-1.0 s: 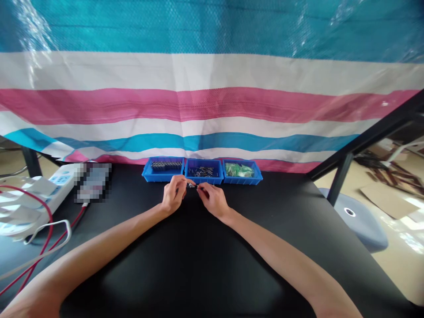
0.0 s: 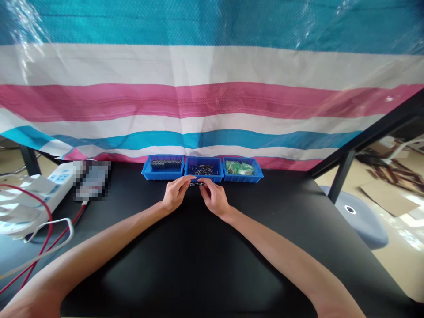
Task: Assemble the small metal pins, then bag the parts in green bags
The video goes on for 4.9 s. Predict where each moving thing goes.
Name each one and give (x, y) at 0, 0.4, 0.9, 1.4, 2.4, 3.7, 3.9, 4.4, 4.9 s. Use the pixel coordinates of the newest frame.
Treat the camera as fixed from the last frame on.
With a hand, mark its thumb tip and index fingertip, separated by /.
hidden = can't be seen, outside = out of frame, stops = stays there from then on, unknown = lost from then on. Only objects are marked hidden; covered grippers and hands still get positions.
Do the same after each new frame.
right hand: (202, 187)/(197, 181) (202, 187)/(197, 182) (200, 187)/(197, 183) (205, 184)/(202, 184) (201, 186)/(201, 189) (199, 189)/(197, 191) (204, 186)/(201, 190) stops

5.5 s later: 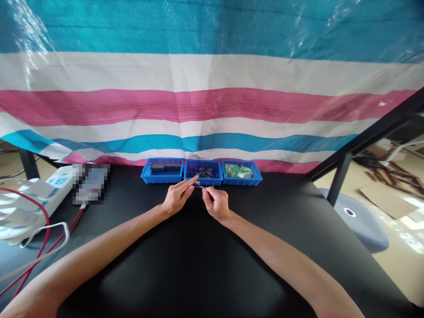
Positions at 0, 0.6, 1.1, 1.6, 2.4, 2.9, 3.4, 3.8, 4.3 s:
left hand: (192, 187)/(198, 176) (191, 188)/(197, 177) (192, 188)/(198, 177) (193, 189)/(198, 175) (193, 190)/(198, 177) (194, 190)/(197, 183) (193, 189)/(197, 186) (189, 187)/(196, 180) (193, 189)/(194, 182)
right hand: (204, 191)/(203, 197) (205, 190)/(204, 196) (198, 197)/(201, 204) (204, 189)/(203, 196) (202, 189)/(200, 194) (198, 193)/(198, 199) (197, 193)/(197, 198) (197, 192)/(199, 199) (199, 192)/(196, 191)

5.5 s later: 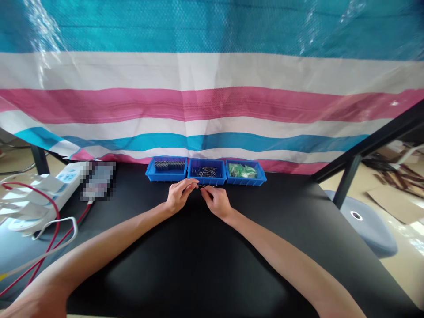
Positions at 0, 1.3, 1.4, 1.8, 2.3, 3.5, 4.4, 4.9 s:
right hand: (203, 190)/(204, 198) (200, 195)/(197, 195) (201, 193)/(198, 194) (202, 190)/(199, 191) (204, 189)/(200, 192) (211, 180)/(209, 186) (209, 190)/(206, 188) (206, 190)/(204, 191)

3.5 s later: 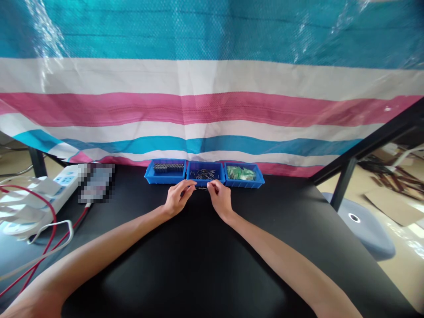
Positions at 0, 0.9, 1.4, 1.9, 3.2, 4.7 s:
right hand: (209, 182)/(208, 188) (208, 192)/(205, 190) (205, 192)/(202, 193) (203, 195)/(200, 196) (203, 191)/(200, 191) (203, 190)/(203, 193)

